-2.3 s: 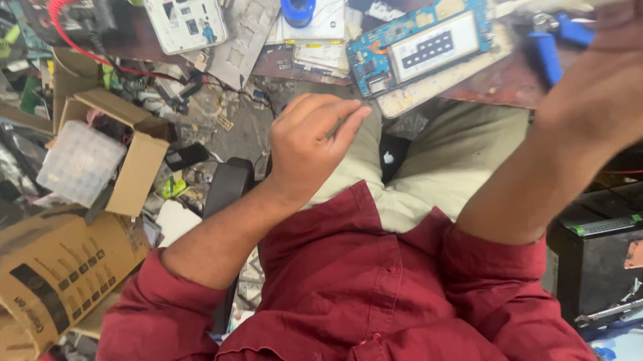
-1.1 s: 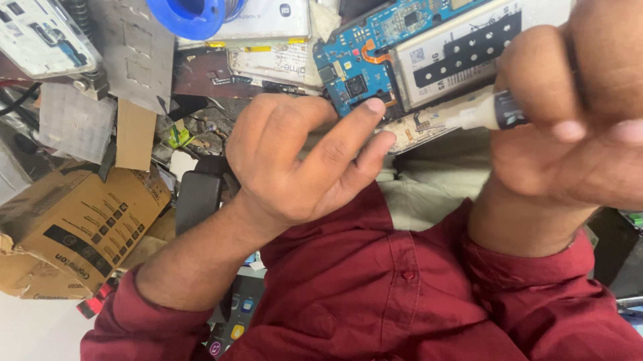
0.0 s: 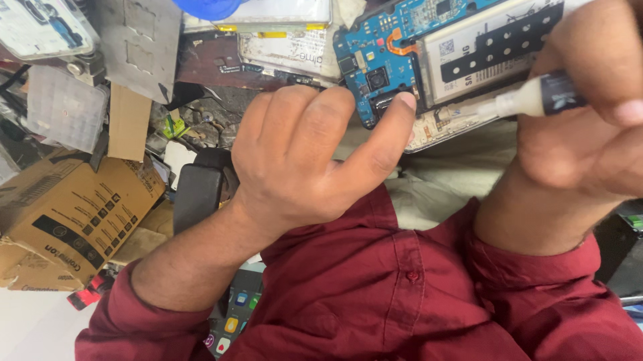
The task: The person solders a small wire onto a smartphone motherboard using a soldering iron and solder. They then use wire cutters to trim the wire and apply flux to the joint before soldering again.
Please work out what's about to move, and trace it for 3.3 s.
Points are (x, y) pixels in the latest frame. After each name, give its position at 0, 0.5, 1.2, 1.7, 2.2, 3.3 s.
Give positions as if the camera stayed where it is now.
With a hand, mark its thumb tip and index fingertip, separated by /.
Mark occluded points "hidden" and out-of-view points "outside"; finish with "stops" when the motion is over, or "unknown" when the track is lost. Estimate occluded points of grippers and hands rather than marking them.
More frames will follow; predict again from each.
needle-tip flux dispenser with dark label: (551, 94) (601, 132) (619, 215) (625, 243) (631, 248) (554, 230)
left hand: (374, 118)/(408, 99) (377, 145)/(363, 118) (334, 120)/(346, 106) (315, 114)/(333, 116) (321, 115)/(336, 112) (338, 130)/(351, 102)
right hand: outside outside outside/(611, 263) outside/(638, 295) (627, 240)/(623, 276) (627, 246)/(576, 288)

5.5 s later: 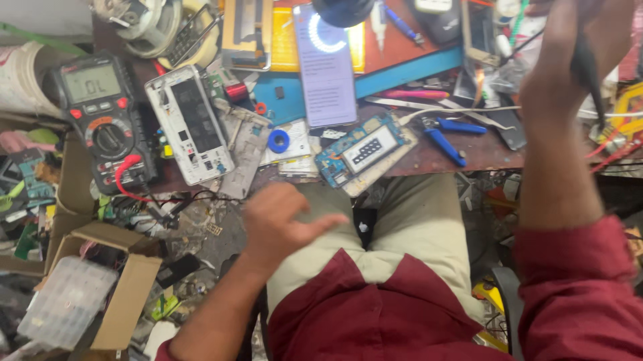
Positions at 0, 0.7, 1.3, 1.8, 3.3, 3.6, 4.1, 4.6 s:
black soldering iron: (587, 70) (569, 99) (471, 164) (446, 183) (444, 186) (445, 186) (447, 186) (436, 181)
blue spool of solder wire: (278, 141) (290, 152) (359, 227) (357, 225) (351, 220) (351, 220) (351, 219) (344, 235)
left hand: (343, 218)/(302, 215) (299, 162)/(299, 145) (363, 221)/(365, 213) (362, 212)/(363, 217) (358, 208)/(357, 212) (359, 208)/(356, 212) (360, 208)/(358, 213) (338, 202)/(346, 206)
right hand: outside (614, 110)/(582, 119) (458, 169)/(471, 150) (424, 172)/(434, 177) (430, 180)/(441, 178) (431, 180)/(441, 178) (433, 180)/(444, 176) (423, 181)/(441, 167)

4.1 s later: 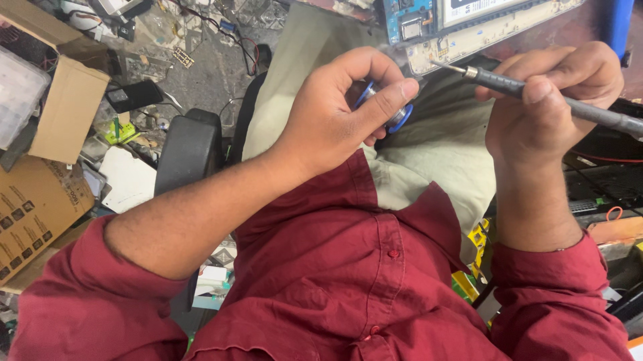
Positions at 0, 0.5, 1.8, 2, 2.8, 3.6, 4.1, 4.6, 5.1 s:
black soldering iron: (555, 100) (549, 85) (529, 86) (529, 86) (523, 85) (533, 74) (551, 58) (537, 64) (522, 71)
blue spool of solder wire: (383, 105) (363, 127) (333, 71) (334, 71) (332, 70) (332, 72) (341, 74) (352, 66) (360, 59)
left hand: (408, 92)/(397, 98) (375, 67)/(382, 80) (390, 46)/(375, 35) (391, 48)/(376, 37) (389, 43)/(370, 38) (386, 46)/(371, 38) (388, 46)/(376, 32) (393, 38)/(388, 20) (401, 34)/(404, 14)
right hand: (543, 82)/(555, 82) (533, 78)/(567, 64) (507, 97)/(543, 73) (509, 98)/(545, 74) (502, 95)/(540, 77) (528, 87)/(545, 61) (564, 92)/(526, 73) (551, 97)/(518, 70) (545, 103)/(512, 74)

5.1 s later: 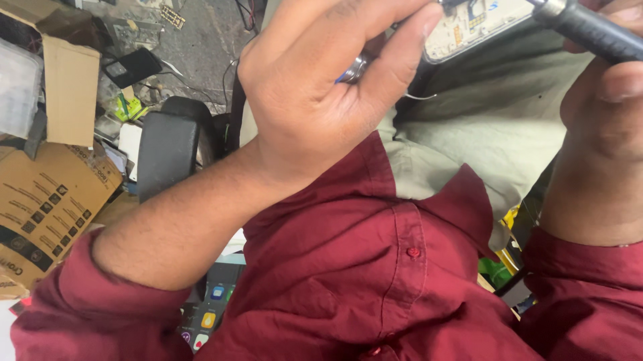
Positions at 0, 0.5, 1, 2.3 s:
black soldering iron: (601, 34) (591, 16) (586, 19) (596, 15)
right hand: (632, 90)/(582, 33) (619, 92)/(574, 34) (613, 90)/(569, 33) (627, 67)/(576, 36)

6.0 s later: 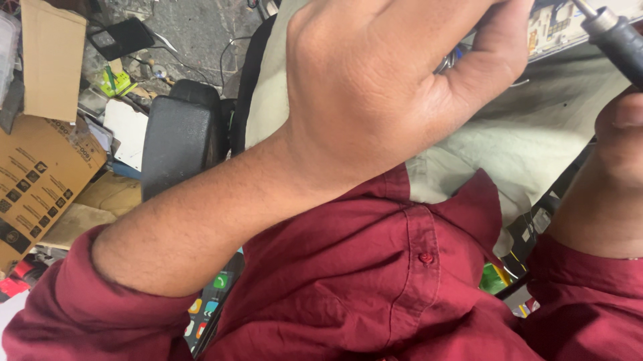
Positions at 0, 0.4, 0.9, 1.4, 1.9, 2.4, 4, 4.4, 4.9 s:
black soldering iron: hidden (633, 54) outside outside outside outside hidden hidden hidden
blue spool of solder wire: (450, 60) (441, 63) (441, 62) (436, 63) (436, 64) (432, 63) (321, 55) (383, 103) (459, 161)
left hand: (479, 9)/outside (477, 13)/outside (476, 18)/outside outside (512, 1)/outside (513, 3)/outside outside outside (450, 204)/(483, 141)

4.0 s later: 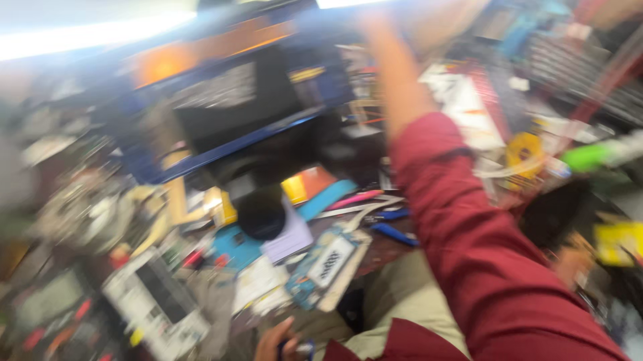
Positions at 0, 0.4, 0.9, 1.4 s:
blue spool of solder wire: (298, 349) (331, 351) (375, 353) (325, 334)
left hand: (290, 308)/(283, 294) (296, 291)/(289, 287) outside/(377, 337) (343, 334)/(326, 338)
right hand: outside (342, 145)/(354, 95) (399, 335)/(396, 319) (395, 314)/(393, 302)

